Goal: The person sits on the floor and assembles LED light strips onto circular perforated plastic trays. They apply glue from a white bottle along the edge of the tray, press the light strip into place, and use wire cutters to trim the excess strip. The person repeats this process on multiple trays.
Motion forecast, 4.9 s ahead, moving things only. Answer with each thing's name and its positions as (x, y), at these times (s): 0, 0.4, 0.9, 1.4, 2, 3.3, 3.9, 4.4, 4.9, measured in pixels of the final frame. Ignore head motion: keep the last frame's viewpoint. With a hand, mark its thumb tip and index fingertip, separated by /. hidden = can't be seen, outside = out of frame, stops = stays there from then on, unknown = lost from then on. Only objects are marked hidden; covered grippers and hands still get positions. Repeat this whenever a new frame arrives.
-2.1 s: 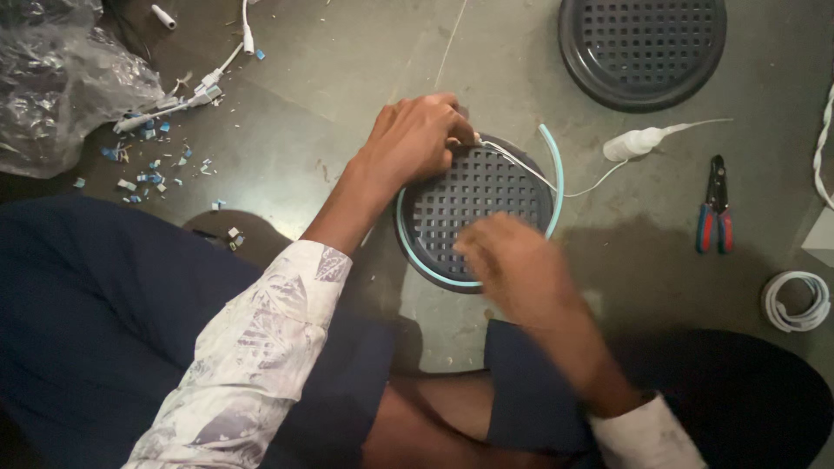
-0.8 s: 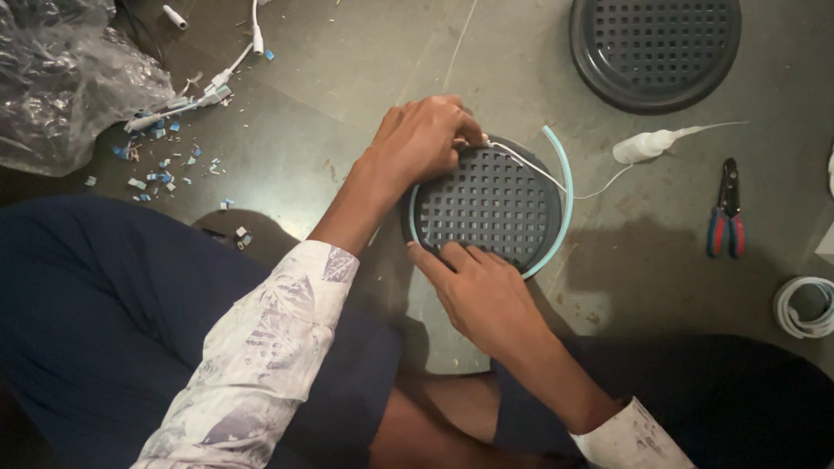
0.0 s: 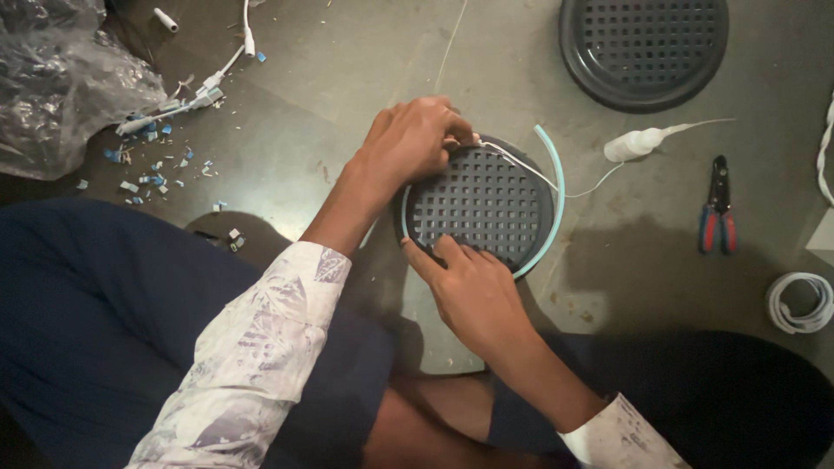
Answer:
light blue LED strip with white wire: (530, 264) (531, 263) (531, 261) (530, 262) (530, 265) (445, 278) stops
white glue bottle with long nozzle: (635, 143) (635, 143) (635, 143) (635, 143) (635, 143) (635, 143) (641, 145) (605, 138) (541, 153)
left hand: (447, 149)/(469, 142) (449, 148)/(469, 142) (449, 148)/(467, 142) (447, 149)/(467, 142) (428, 161)/(433, 147) (422, 153)/(416, 149) (417, 155)/(437, 142) stops
right hand: (441, 280)/(409, 241) (439, 278)/(409, 242) (437, 275)/(408, 244) (442, 284)/(409, 244) (447, 285)/(412, 248) (609, 186)/(644, 187) (619, 140)/(626, 138) (599, 144)/(612, 107) (552, 166)/(558, 137)

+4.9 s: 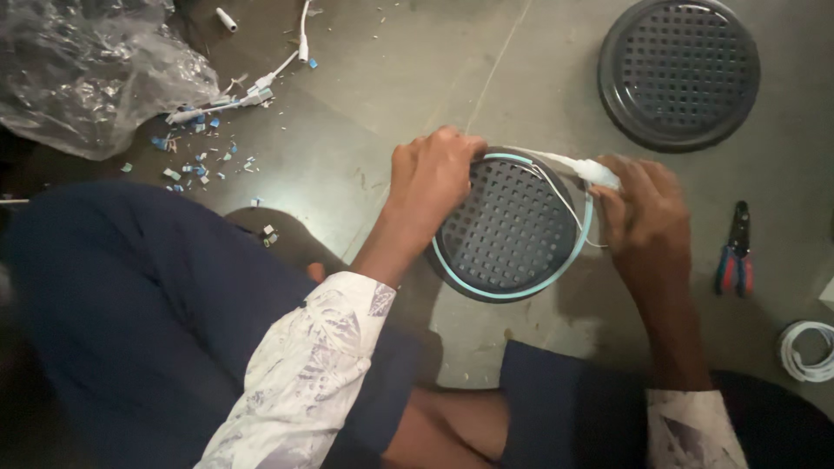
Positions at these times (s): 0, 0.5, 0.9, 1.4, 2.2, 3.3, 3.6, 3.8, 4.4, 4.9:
black round perforated tray: (503, 224) (502, 224) (502, 224) (502, 223) (503, 220) (513, 214) (518, 221) stops
light blue LED strip with white wire: (468, 287) (468, 287) (468, 287) (468, 287) (467, 282) (454, 256) stops
white glue bottle with long nozzle: (597, 173) (583, 174) (583, 171) (600, 170) (630, 169) (606, 184) (655, 186) (654, 183) (609, 179) (596, 168)
left hand: (459, 160)/(478, 152) (462, 159)/(479, 151) (459, 163)/(479, 152) (467, 163)/(479, 151) (473, 199)/(476, 154) (488, 193)/(467, 145) (480, 151)/(497, 143) (475, 158)/(500, 150) stops
right hand: (596, 186)/(606, 158) (589, 189)/(593, 159) (586, 184)/(589, 161) (604, 185)/(611, 162) (616, 178)/(627, 156) (589, 187)/(611, 178) (634, 186)/(647, 180) (632, 182)/(649, 174) (605, 192)/(614, 166) (599, 184)/(608, 160)

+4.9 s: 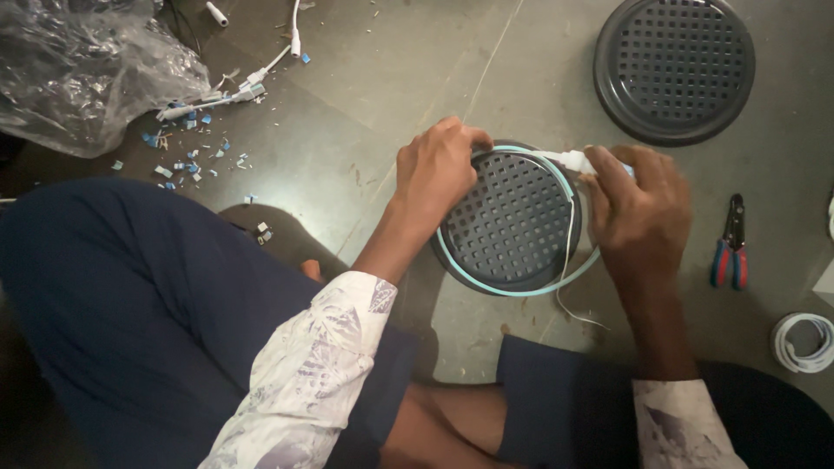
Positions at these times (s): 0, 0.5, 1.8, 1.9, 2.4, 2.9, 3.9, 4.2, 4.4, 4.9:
light blue LED strip with white wire: (450, 257) (450, 256) (449, 252) (450, 253) (448, 242) (442, 234) stops
white glue bottle with long nozzle: (584, 163) (598, 165) (624, 172) (616, 174) (603, 187) (649, 192) (585, 170) (584, 168) (584, 168) (591, 169)
left hand: (462, 156)/(487, 146) (462, 159)/(486, 146) (478, 172)/(488, 143) (480, 177)/(490, 143) (469, 182)/(450, 165) (469, 156)/(490, 153) stops
right hand: (587, 179)/(596, 155) (601, 176)/(612, 157) (610, 173)/(627, 165) (603, 174)/(623, 164) (592, 193)/(616, 184) (632, 191)/(644, 187) (589, 183)/(597, 158) (587, 179)/(597, 154) (589, 179)/(594, 155) (596, 180)/(604, 157)

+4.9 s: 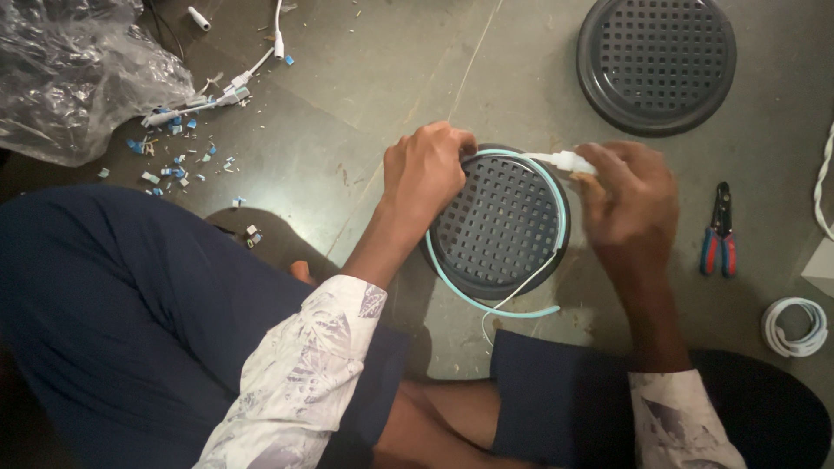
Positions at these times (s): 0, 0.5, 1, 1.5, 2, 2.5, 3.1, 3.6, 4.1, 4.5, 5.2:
light blue LED strip with white wire: (427, 234) (428, 234) (428, 235) (449, 163) (493, 147) (512, 143) stops
white glue bottle with long nozzle: (575, 163) (616, 169) (596, 165) (564, 176) (598, 203) (614, 178) (599, 165) (592, 161) (593, 157) (619, 164) (633, 170)
left hand: (450, 151)/(470, 150) (449, 154)/(471, 152) (449, 164)/(468, 151) (431, 179)/(422, 178) (464, 141)/(469, 130) (463, 147)/(495, 139) (467, 148)/(488, 144) stops
right hand: (580, 174)/(586, 151) (598, 176)/(612, 152) (584, 169)/(592, 156) (555, 181)/(569, 161) (588, 209)/(594, 197) (600, 183)/(614, 166) (593, 175)/(606, 149) (595, 173)/(602, 147) (593, 169)/(602, 149) (618, 175)/(630, 156) (613, 176)/(631, 155)

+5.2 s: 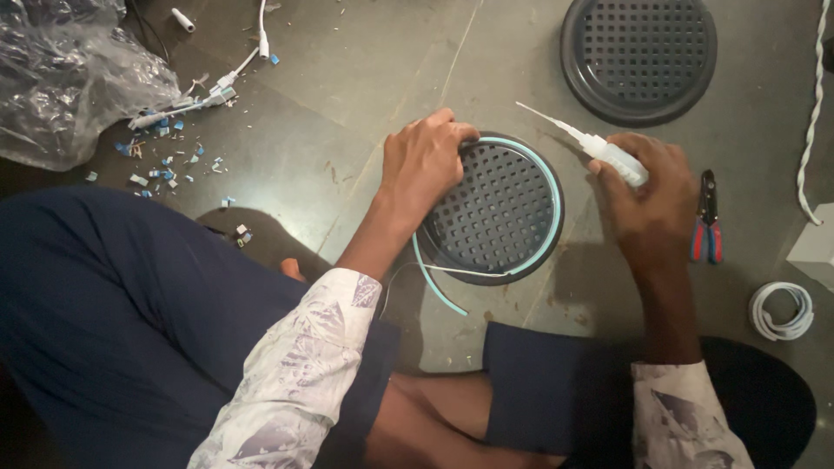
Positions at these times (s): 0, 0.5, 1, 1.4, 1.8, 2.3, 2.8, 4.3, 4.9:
light blue LED strip with white wire: (493, 139) (493, 141) (518, 144) (531, 157) stops
white glue bottle with long nozzle: (615, 159) (598, 162) (583, 186) (608, 178) (603, 175) (591, 169) (568, 157) (622, 149) (619, 151)
left hand: (449, 146)/(475, 136) (446, 150)/(466, 139) (442, 142)/(434, 146) (451, 140)/(473, 137) stops
right hand: (596, 165)/(613, 143) (585, 164)/(599, 151) (571, 193)/(589, 179) (595, 180)/(611, 173) (589, 177)/(604, 165) (583, 174)/(590, 153) (577, 167)/(583, 142) (609, 156)/(628, 142) (604, 166)/(639, 143)

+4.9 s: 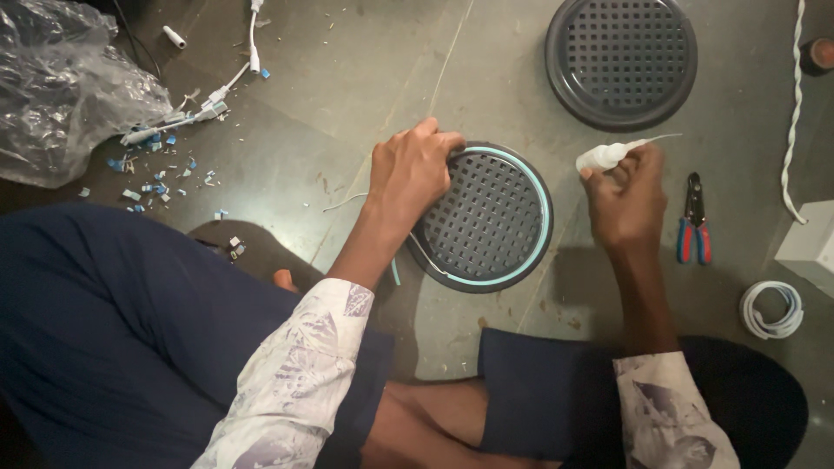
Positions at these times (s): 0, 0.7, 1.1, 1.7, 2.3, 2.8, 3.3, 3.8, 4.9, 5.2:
black round perforated tray: (478, 216) (474, 215) (465, 231) (448, 235) (445, 240) (446, 233) (444, 233) (447, 233) stops
light blue LED strip with white wire: (520, 164) (519, 165) (527, 207) (512, 237) (510, 248) (504, 263) stops
left hand: (437, 151)/(459, 144) (454, 187)/(452, 150) (476, 190)/(480, 163) (474, 191)/(482, 177) (387, 223)/(360, 224) (408, 176)/(396, 167) (404, 175)/(400, 166) (415, 168)/(419, 162) (360, 170)/(352, 193) (395, 191)/(365, 206)
right hand: (591, 171)/(624, 148) (531, 203)/(556, 200) (517, 236)/(541, 269) (515, 210)/(531, 213) (506, 210)/(516, 209) (515, 210)/(532, 242) (511, 209)/(531, 240) (511, 207)/(530, 239) (514, 205)/(531, 236) (512, 206)/(526, 223)

